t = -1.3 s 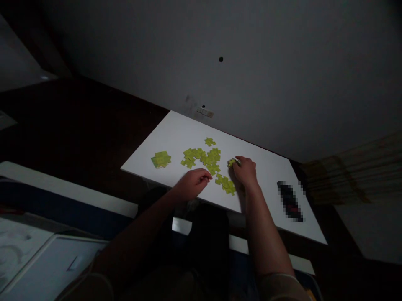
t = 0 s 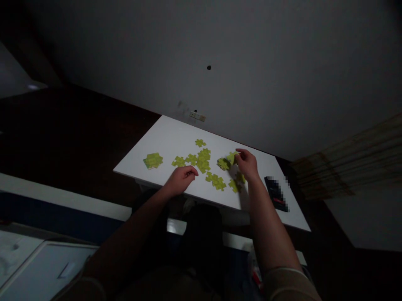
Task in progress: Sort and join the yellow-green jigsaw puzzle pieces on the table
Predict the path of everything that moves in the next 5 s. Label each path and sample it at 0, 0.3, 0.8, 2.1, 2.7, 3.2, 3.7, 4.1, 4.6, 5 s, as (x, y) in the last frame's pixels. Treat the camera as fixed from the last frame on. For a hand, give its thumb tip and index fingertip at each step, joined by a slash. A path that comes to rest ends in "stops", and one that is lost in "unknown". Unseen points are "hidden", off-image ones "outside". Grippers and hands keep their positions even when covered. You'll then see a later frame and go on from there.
yellow-green puzzle piece: hidden hidden (206, 161) (227, 164) (222, 161) hidden hidden hidden hidden hidden
yellow-green puzzle piece: hidden hidden hidden (203, 168) (203, 168) (203, 166) (231, 160) (226, 161) hidden hidden
right hand: (235, 154)/(234, 150) (230, 160)/(228, 157) (206, 163)/(209, 159) (234, 167)/(232, 165) (228, 164)/(227, 162) (200, 170)/(203, 163) (231, 160)/(233, 154) (229, 159)/(229, 157) (218, 176)/(219, 172) (204, 171)/(204, 168)

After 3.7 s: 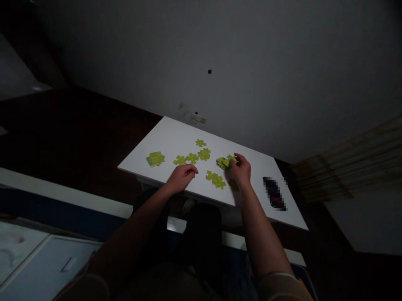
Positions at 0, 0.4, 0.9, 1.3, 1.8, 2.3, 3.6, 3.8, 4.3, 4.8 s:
yellow-green puzzle piece: (240, 176) (240, 176) (240, 176) (240, 176) (240, 176) (240, 176) (240, 176) (240, 176) (236, 182) (212, 176)
yellow-green puzzle piece: (234, 184) (234, 184) (234, 184) (234, 184) (234, 184) (234, 184) (234, 184) (234, 184) (229, 190) (206, 185)
right hand: (231, 159)/(233, 154) (229, 159)/(229, 157) (218, 174)/(219, 171) (204, 170)/(204, 167) (200, 166)/(199, 162) (197, 163)/(201, 158) (234, 180)/(236, 173) (233, 181)/(235, 174) (228, 190)/(232, 181) (205, 186)/(211, 176)

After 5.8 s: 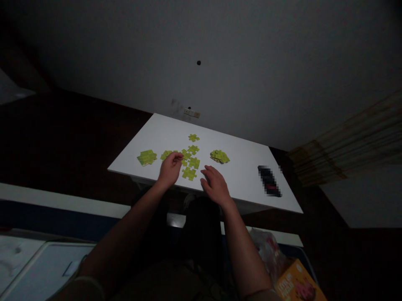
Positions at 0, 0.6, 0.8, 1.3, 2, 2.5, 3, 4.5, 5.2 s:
bunch of yellow-green puzzle pieces: (176, 156) (176, 156) (176, 156) (176, 156) (177, 155) (183, 154) (191, 156) (184, 157) (185, 160)
yellow-green puzzle piece: (193, 138) (193, 138) (193, 138) (193, 138) (193, 138) (193, 138) (193, 138) (185, 142) (186, 148)
yellow-green puzzle piece: (194, 163) (194, 163) (194, 163) (194, 164) (222, 152) (218, 153) hidden hidden hidden
yellow-green puzzle piece: (189, 174) (189, 174) (189, 174) (189, 174) (189, 174) (189, 174) (192, 164) hidden hidden
left hand: (180, 161)/(183, 157) (191, 170)/(185, 157) (190, 170)/(185, 157) (190, 170)/(185, 158) (188, 170)/(185, 158) (192, 169)/(190, 158) (196, 169)/(190, 151) (192, 170)/(180, 151) (194, 173)/(184, 154)
right hand: (203, 179)/(201, 172) (193, 165)/(197, 158) (193, 165)/(195, 161) (192, 167)/(196, 160) (227, 152)/(224, 147) (223, 152)/(222, 149) (223, 152)/(221, 152) (184, 146)/(181, 145) (207, 154)/(210, 144)

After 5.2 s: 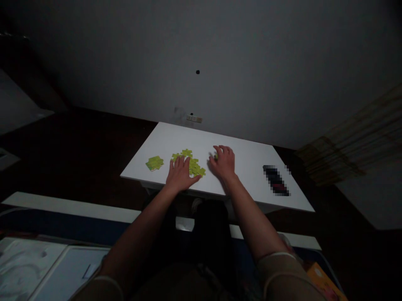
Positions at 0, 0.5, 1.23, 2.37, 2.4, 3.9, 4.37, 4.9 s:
stack of yellow-green puzzle pieces: (218, 157) (213, 153) (203, 140) stops
bunch of yellow-green puzzle pieces: (190, 164) (190, 164) (190, 164) (192, 163) (192, 163) (202, 166) (214, 164) (216, 164)
yellow-green puzzle piece with orange picture side: hidden hidden hidden hidden hidden hidden (198, 172) (199, 185)
left hand: (199, 176)/(188, 158) (200, 176)/(192, 160) (200, 177)/(195, 163) (193, 163)/(182, 153) (193, 163)/(181, 153) (197, 163)/(199, 154) (195, 165)/(197, 153) (198, 192)/(202, 183)
right hand: (211, 157)/(213, 147) (210, 156)/(212, 147) (200, 143)/(203, 134) (199, 160)/(199, 158) (199, 161)/(199, 158) (201, 172)/(201, 163) (214, 165)/(220, 156) (218, 164)/(222, 158)

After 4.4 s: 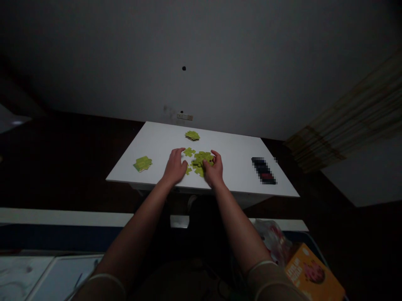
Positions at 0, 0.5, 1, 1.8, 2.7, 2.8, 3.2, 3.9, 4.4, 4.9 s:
bunch of yellow-green puzzle pieces: (203, 160) (205, 160) (204, 161) (205, 161) (211, 158) (212, 158) (211, 158) (197, 162) (215, 152) (210, 152)
yellow-green puzzle piece with orange picture side: (188, 170) (190, 182) (183, 159) hidden hidden hidden hidden hidden hidden hidden
left hand: (184, 162)/(186, 150) (189, 189)/(193, 180) (184, 161)/(183, 156) (196, 170)/(205, 158) (201, 173)/(199, 161) (200, 172)/(199, 160) (197, 171)/(199, 155) (190, 169)/(193, 152) (196, 156)/(193, 151) (200, 157)/(203, 148)
right hand: (203, 161)/(209, 152) (208, 160)/(211, 154) (204, 160)/(209, 156) (202, 160)/(206, 155) (211, 159)/(217, 155) (211, 159)/(217, 155) (211, 159)/(216, 154) (195, 167)/(197, 158) (214, 152)/(220, 148) (209, 154)/(211, 148)

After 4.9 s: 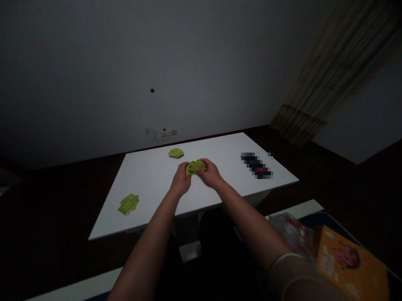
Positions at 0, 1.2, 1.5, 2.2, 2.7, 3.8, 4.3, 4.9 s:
stack of yellow-green puzzle pieces: (176, 153) (176, 153) (176, 153) (176, 153) (181, 153) (189, 174) (186, 180) (185, 181)
bunch of yellow-green puzzle pieces: (196, 167) (207, 158) (212, 150) (217, 150) stops
left hand: (189, 174)/(190, 164) (188, 174)/(189, 164) (188, 174)/(190, 165) (184, 166)/(178, 158) (186, 154)/(182, 149) (193, 180)/(185, 164) (189, 188)/(183, 171) (184, 181)/(182, 176)
right hand: (196, 169)/(198, 162) (207, 159)/(210, 154) (212, 152)/(215, 147) (218, 153)/(221, 144) (218, 152)/(218, 146) unknown

